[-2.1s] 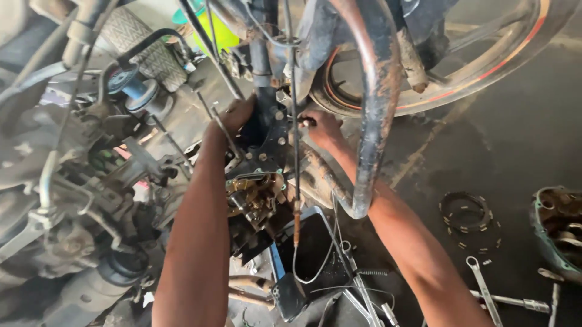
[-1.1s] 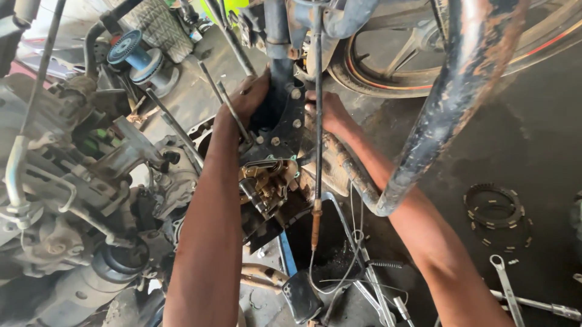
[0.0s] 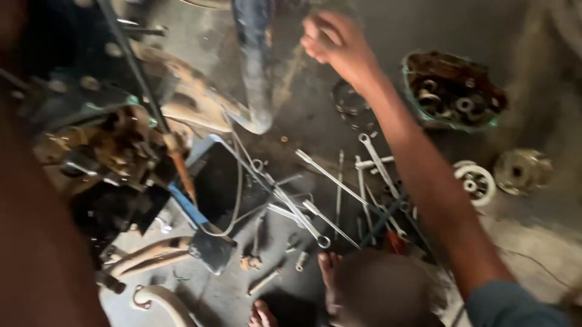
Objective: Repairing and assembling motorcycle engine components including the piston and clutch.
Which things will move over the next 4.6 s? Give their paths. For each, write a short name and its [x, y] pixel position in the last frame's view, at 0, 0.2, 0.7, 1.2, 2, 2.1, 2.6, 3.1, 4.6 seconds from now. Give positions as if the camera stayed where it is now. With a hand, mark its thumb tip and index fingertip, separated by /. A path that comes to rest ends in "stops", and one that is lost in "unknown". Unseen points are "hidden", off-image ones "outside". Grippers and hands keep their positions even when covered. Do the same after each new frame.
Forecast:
T-handle socket wrench with teal grip: [353, 192] [353, 192] [364, 201] [350, 213] [233, 144] [235, 142] [231, 142] [230, 145] [210, 160]
left hand: [132, 38]/[146, 29] [163, 32]/[174, 24] outside outside/[45, 3] outside/[50, 2] outside/[53, 6] outside outside [327, 195]/[309, 228]
right hand: [316, 46]/[316, 41] [371, 141]/[372, 135] [382, 215]/[378, 201] [381, 221]/[369, 197] [296, 153]/[278, 137] [296, 150]/[277, 137] [286, 147]/[277, 141] [276, 151]/[270, 143] [295, 173]/[282, 143]

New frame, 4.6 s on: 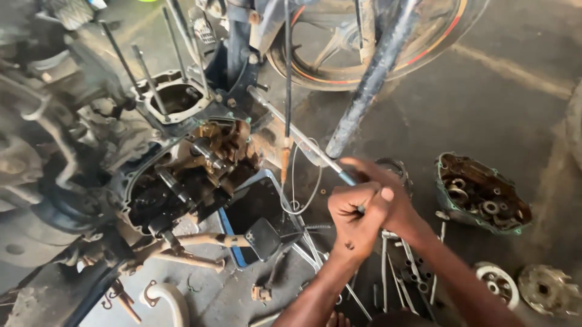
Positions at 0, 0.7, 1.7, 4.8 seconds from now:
T-handle socket wrench with teal grip: [318, 152] [321, 144] [332, 150] hidden
left hand: [385, 194]/[363, 219] [365, 222]/[374, 187] [371, 206]/[382, 176] unknown
right hand: [348, 194]/[346, 169] [373, 139]/[375, 133] [387, 185]/[384, 180] [322, 61]/[311, 61]

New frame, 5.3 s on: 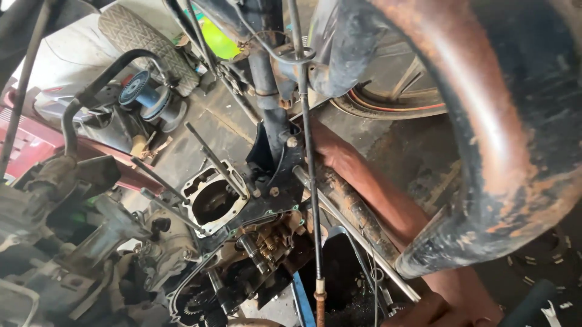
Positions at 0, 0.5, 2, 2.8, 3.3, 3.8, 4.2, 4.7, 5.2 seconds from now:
T-handle socket wrench with teal grip: hidden [377, 267] [397, 284] [388, 274] [367, 263] [343, 279] [357, 270] [349, 259] [360, 255]
silver ring spanner: [311, 108] [312, 105] [312, 99] [306, 89] stops
right hand: [295, 123]/[292, 128] [283, 138]/[282, 135] [290, 133]/[281, 134] [314, 131]/[306, 127] outside outside outside outside outside/[429, 318]

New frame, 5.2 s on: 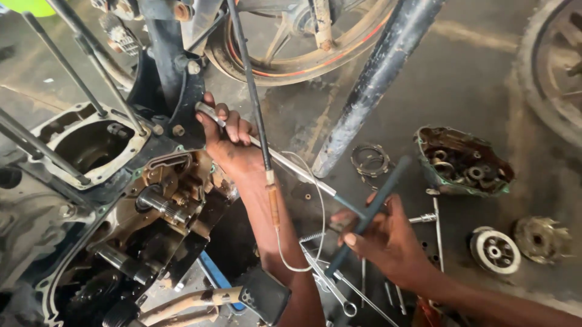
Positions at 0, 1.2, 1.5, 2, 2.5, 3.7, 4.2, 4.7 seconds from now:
T-handle socket wrench with teal grip: [305, 174] [305, 175] [303, 178] [299, 175] [297, 164] [367, 177] [381, 196] [381, 202]
left hand: [195, 115]/[207, 98] [193, 107]/[209, 94] [194, 112]/[209, 97] [189, 119]/[201, 101] [198, 117]/[205, 97] [330, 175]/[304, 160] [374, 214]/[362, 191] unknown
right hand: [353, 238]/[365, 207] [356, 220]/[356, 200] [362, 221]/[352, 211] [348, 228]/[341, 198] [366, 193]/[330, 191] [457, 209]/[437, 214] [419, 218]/[404, 224] [368, 221]/[367, 205]

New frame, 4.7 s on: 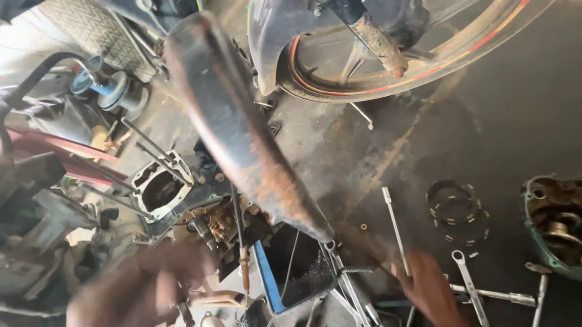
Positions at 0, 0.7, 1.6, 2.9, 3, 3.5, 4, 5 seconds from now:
silver ring spanner: [358, 110] [368, 133] [314, 162] hidden hidden hidden hidden hidden
right hand: [393, 274]/[398, 256] [371, 154]/[373, 147] [318, 191]/[317, 191] [230, 106]/[236, 105] [235, 102]/[237, 103] [222, 96]/[223, 83] [241, 140]/[234, 127] [251, 136]/[242, 131]

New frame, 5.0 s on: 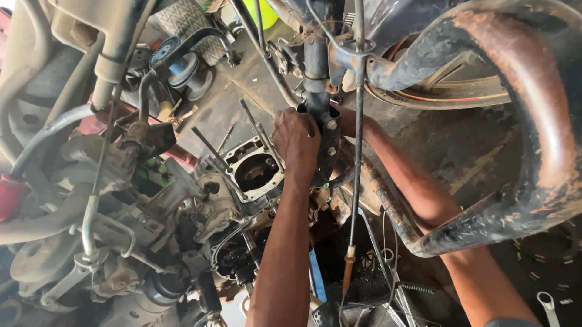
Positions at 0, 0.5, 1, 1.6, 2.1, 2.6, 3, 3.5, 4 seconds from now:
T-handle socket wrench with teal grip: [472, 285] [472, 285] [472, 285] [472, 285] [472, 285] [472, 285] [476, 277] [506, 310] [461, 268]
left hand: [307, 115]/[298, 119] [306, 115]/[296, 121] [300, 115]/[292, 110] [300, 114]/[291, 115] [302, 114]/[292, 116] [299, 113]/[285, 111] [300, 108]/[284, 104] [298, 104]/[290, 112] [301, 101]/[293, 110]
right hand: [325, 127]/[317, 122] [320, 127]/[314, 121] [311, 124]/[304, 109] [312, 124]/[307, 116] [322, 134]/[319, 129] [433, 168]/[432, 166] [469, 315]/[489, 301] outside outside/[473, 313]

